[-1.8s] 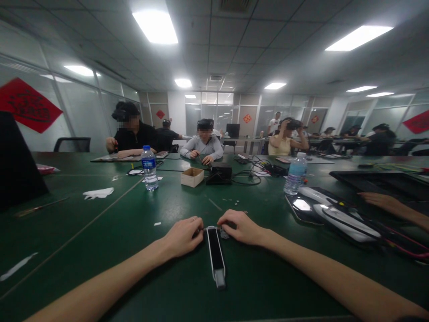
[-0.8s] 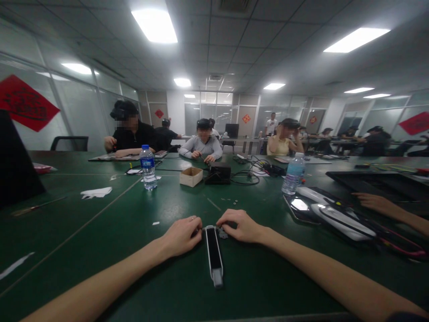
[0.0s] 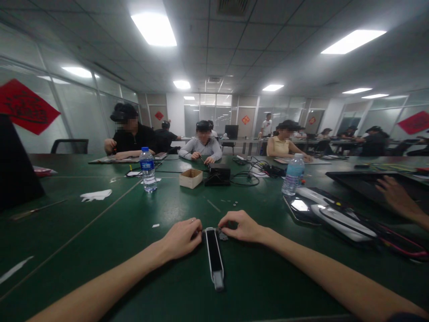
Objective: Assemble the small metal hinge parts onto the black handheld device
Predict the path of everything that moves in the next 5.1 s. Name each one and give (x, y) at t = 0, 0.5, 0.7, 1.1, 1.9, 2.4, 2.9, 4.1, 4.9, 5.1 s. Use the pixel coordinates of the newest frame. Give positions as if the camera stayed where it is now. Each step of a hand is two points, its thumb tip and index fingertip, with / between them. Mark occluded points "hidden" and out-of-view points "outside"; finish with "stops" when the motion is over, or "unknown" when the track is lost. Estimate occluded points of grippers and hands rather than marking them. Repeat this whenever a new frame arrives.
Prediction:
left hand: (201, 234)/(200, 236) (201, 234)/(200, 235) (201, 233)/(201, 236) (200, 234)/(200, 236) (199, 234)/(199, 236) (199, 234)/(200, 236) (201, 233)/(202, 234) (203, 231)/(209, 228) (203, 233)/(203, 231) (204, 232)/(204, 230)
right hand: (223, 231)/(219, 229) (223, 228)/(220, 229) (222, 229)/(220, 229) (222, 229)/(218, 229) (221, 231)/(217, 230) (224, 223)/(220, 221) (246, 214)/(244, 214) (216, 224)/(215, 224) (222, 231)/(222, 233) (225, 224)/(223, 224)

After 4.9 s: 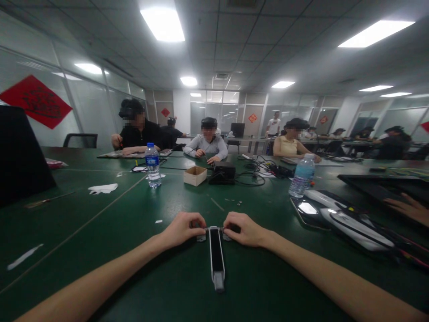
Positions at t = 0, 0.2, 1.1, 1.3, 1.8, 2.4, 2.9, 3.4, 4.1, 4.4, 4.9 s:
right hand: (225, 233)/(225, 234) (228, 225)/(226, 226) (227, 230)/(221, 227) (227, 232)/(225, 228) (225, 233)/(223, 230) (224, 228)/(225, 232) (223, 230)/(224, 233) (225, 233)/(225, 234) (224, 229)/(225, 233) stops

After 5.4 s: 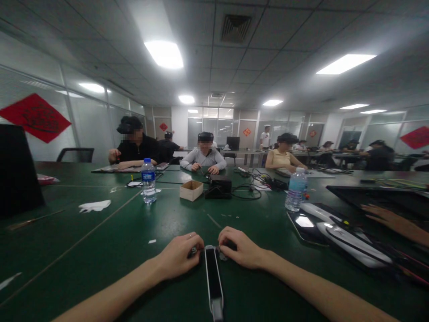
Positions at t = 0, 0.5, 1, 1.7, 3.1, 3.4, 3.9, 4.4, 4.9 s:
right hand: (222, 249)/(222, 249) (222, 249)/(222, 251) (236, 223)/(233, 216) (217, 252)/(213, 251) (222, 249)/(222, 250) stops

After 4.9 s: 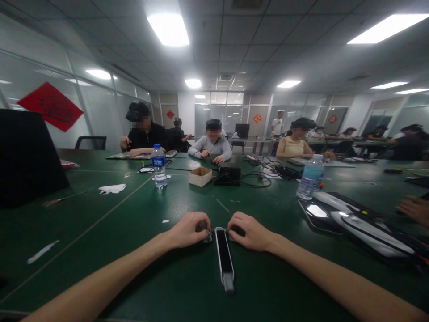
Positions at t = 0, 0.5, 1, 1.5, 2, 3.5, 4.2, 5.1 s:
black handheld device with silver rim: (225, 258) (225, 258) (225, 258) (225, 258) (225, 258) (225, 258) (222, 257) (274, 191)
small metal hinge part: (208, 237) (208, 235) (207, 235) (208, 236) (208, 237) (208, 235) (207, 236) (261, 191)
right hand: (230, 232)/(229, 232) (230, 232)/(229, 232) (230, 232)/(229, 232) (230, 232)/(229, 232) (231, 232)/(230, 233) (230, 231)/(229, 229) (209, 249)/(213, 238) (268, 192)/(272, 184)

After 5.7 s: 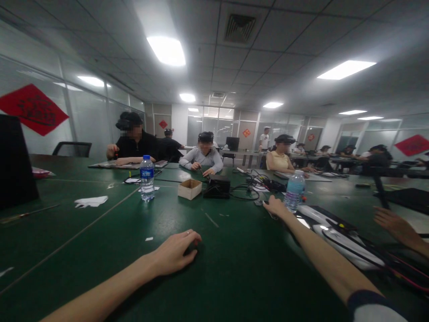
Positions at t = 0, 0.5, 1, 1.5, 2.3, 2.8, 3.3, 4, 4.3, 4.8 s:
black handheld device with silver rim: (271, 211) (263, 209) (262, 209) (263, 207) (263, 207) (263, 207) (263, 206) (270, 208) stops
right hand: (264, 203)/(271, 201) (261, 208)/(257, 201) (262, 207)/(258, 200) (262, 206)/(258, 199) (261, 206)/(258, 200) (261, 207)/(258, 200) (260, 205)/(257, 201) (265, 200)/(270, 197) (262, 206)/(272, 202) (263, 205)/(272, 201)

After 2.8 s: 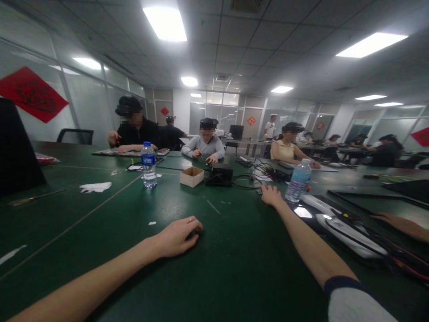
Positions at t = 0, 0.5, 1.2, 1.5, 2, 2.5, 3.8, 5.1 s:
black handheld device with silver rim: (265, 195) (265, 194) (272, 196) stops
right hand: (263, 194)/(261, 188) (262, 193)/(259, 189) (268, 188)/(272, 185) (264, 194)/(274, 190) (265, 192)/(274, 189) (265, 192)/(274, 189) (264, 192)/(273, 189) (273, 192)/(272, 190)

